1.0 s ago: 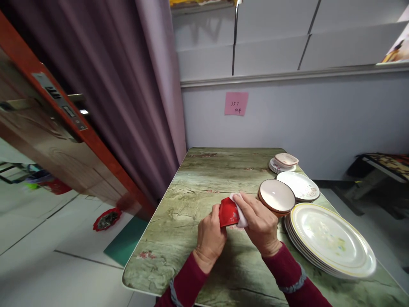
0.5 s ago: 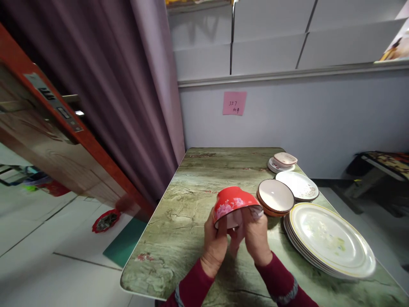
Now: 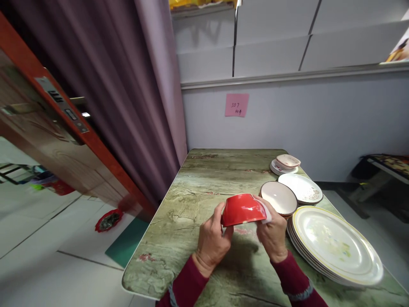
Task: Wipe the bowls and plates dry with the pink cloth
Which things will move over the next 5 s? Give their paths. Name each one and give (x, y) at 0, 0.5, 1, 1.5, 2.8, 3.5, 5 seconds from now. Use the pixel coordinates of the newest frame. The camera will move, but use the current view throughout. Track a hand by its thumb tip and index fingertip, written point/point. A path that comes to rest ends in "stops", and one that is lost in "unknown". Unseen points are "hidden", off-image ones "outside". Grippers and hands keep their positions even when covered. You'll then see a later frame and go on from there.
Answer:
red floral bowl: (243, 211) (239, 212) (240, 212) (225, 213) (242, 225) (242, 244) (238, 238)
pink cloth: (261, 215) (261, 210) (250, 234) (257, 201) (237, 216) (253, 230) (247, 236)
left hand: (231, 222)/(225, 203) (228, 214)/(230, 212) (240, 223)/(227, 197) (215, 206)/(218, 204) (235, 214)/(236, 213) (236, 218)/(242, 221) (239, 226)/(239, 213)
right hand: (256, 209)/(252, 198) (253, 206)/(250, 194) (246, 206)/(240, 209) (259, 208)/(257, 188) (237, 218)/(232, 216) (255, 207)/(250, 204) (245, 220)/(235, 207)

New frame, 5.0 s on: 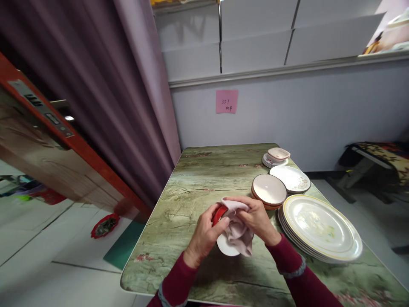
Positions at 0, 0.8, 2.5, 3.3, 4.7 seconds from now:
red floral bowl: (230, 229) (230, 209) (238, 218) (215, 195) (222, 177)
pink cloth: (238, 227) (240, 213) (247, 205) (224, 195) (237, 176)
left hand: (230, 218)/(230, 206) (226, 209)/(221, 194) (229, 200)/(236, 189) (214, 194)/(211, 178) (217, 183)/(217, 179)
right hand: (237, 212)/(226, 201) (237, 204)/(233, 211) unknown

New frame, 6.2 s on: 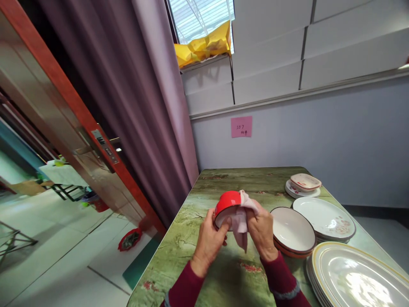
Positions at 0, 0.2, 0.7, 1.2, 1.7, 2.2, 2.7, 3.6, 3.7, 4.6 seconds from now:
red floral bowl: (230, 210) (228, 213) (227, 210) (220, 221) (222, 229) (231, 238) (231, 238) (231, 237) (228, 235) (231, 211)
pink cloth: (243, 215) (237, 211) (239, 219) (233, 224) (247, 212) (250, 208) (238, 223) (232, 214) (232, 213) (245, 207)
left hand: (232, 218)/(227, 214) (223, 224)/(222, 223) (226, 215)/(230, 214) (219, 225)/(216, 211) (219, 227)/(217, 223) (222, 228)/(225, 235) unknown
right hand: (247, 205)/(241, 201) (247, 211)/(240, 198) (239, 207)/(234, 208) (235, 210)/(231, 208) (249, 205)/(245, 204) (255, 201)/(252, 196) (243, 207)/(243, 210) (240, 217)/(232, 207) (238, 216)/(232, 209) (251, 210)/(246, 198)

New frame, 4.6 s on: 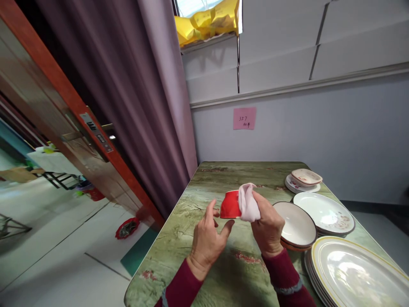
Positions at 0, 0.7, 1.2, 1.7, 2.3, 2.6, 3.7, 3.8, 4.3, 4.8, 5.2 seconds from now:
red floral bowl: (234, 206) (236, 208) (234, 205) (227, 212) (235, 205) (225, 214) (228, 228) (228, 225) (229, 217) (231, 216) (232, 232)
pink cloth: (248, 202) (257, 200) (247, 200) (242, 209) (246, 199) (235, 209) (229, 222) (226, 223) (222, 213) (225, 214) (227, 211)
left hand: (230, 221)/(217, 202) (228, 218)/(228, 216) (230, 220)/(221, 205) (226, 217)/(226, 218) (231, 217)/(222, 202) (217, 226)/(218, 198) (216, 212)/(225, 215) (215, 210)/(223, 213) (223, 213)/(221, 214) (225, 212)/(224, 213) (224, 212)/(229, 215)
right hand: (255, 206)/(250, 192) (245, 205)/(243, 198) (254, 206)/(248, 192) (243, 207)/(240, 195) (254, 205)/(248, 194) (246, 209)/(240, 195) (233, 215)/(234, 207) (233, 211)/(235, 203) (222, 229)/(219, 222) (225, 227)/(222, 215) (230, 212)/(227, 214)

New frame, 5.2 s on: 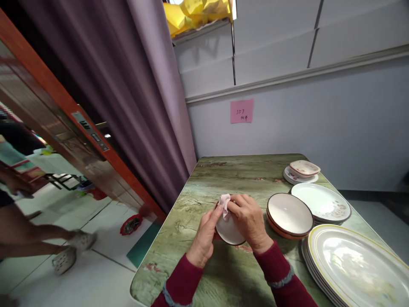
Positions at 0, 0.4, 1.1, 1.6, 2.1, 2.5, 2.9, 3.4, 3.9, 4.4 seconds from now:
red floral bowl: (230, 224) (222, 209) (226, 221) (223, 216) (228, 202) (231, 206) (236, 197) (237, 200) (236, 202) (205, 184)
pink cloth: (225, 204) (218, 215) (233, 197) (241, 200) (240, 208) (240, 207) (257, 198) (251, 199) (255, 195) (228, 209)
left hand: (221, 205)/(227, 208) (216, 204)/(215, 206) (225, 212)/(222, 208) (228, 219)/(220, 200) (221, 208)/(216, 189) (222, 211)/(225, 203) (226, 202)/(226, 197) (229, 210)/(224, 199) (225, 202)/(226, 204) (207, 190)/(212, 193)
right hand: (228, 205)/(225, 207) (220, 223)/(218, 222) (236, 207)/(230, 191) (231, 202)/(229, 195) (233, 196)/(232, 196) (244, 204)/(236, 193) (244, 195)/(243, 188) (253, 197)/(247, 186) (249, 195)/(247, 184) (224, 208)/(224, 201)

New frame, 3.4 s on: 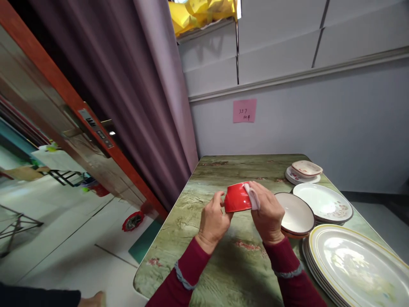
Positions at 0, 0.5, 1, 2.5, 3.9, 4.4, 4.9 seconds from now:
red floral bowl: (239, 198) (237, 200) (207, 182) (211, 153) (206, 177) stops
pink cloth: (252, 197) (257, 193) (229, 207) (212, 216) (215, 214) (220, 214) (226, 214)
orange bowl with white inside: (295, 213) (295, 213) (295, 213) (295, 213) (295, 213) (290, 211) (254, 180)
left hand: (230, 208)/(226, 197) (227, 200)/(228, 202) (209, 188)/(213, 191) (209, 153)/(210, 153) (205, 173)/(199, 180) (287, 203)/(271, 198) (249, 184)/(252, 183)
right hand: (255, 195)/(249, 184) (251, 194)/(249, 183) (226, 206)/(225, 199) (207, 216)/(212, 220) (215, 220)/(213, 215) unknown

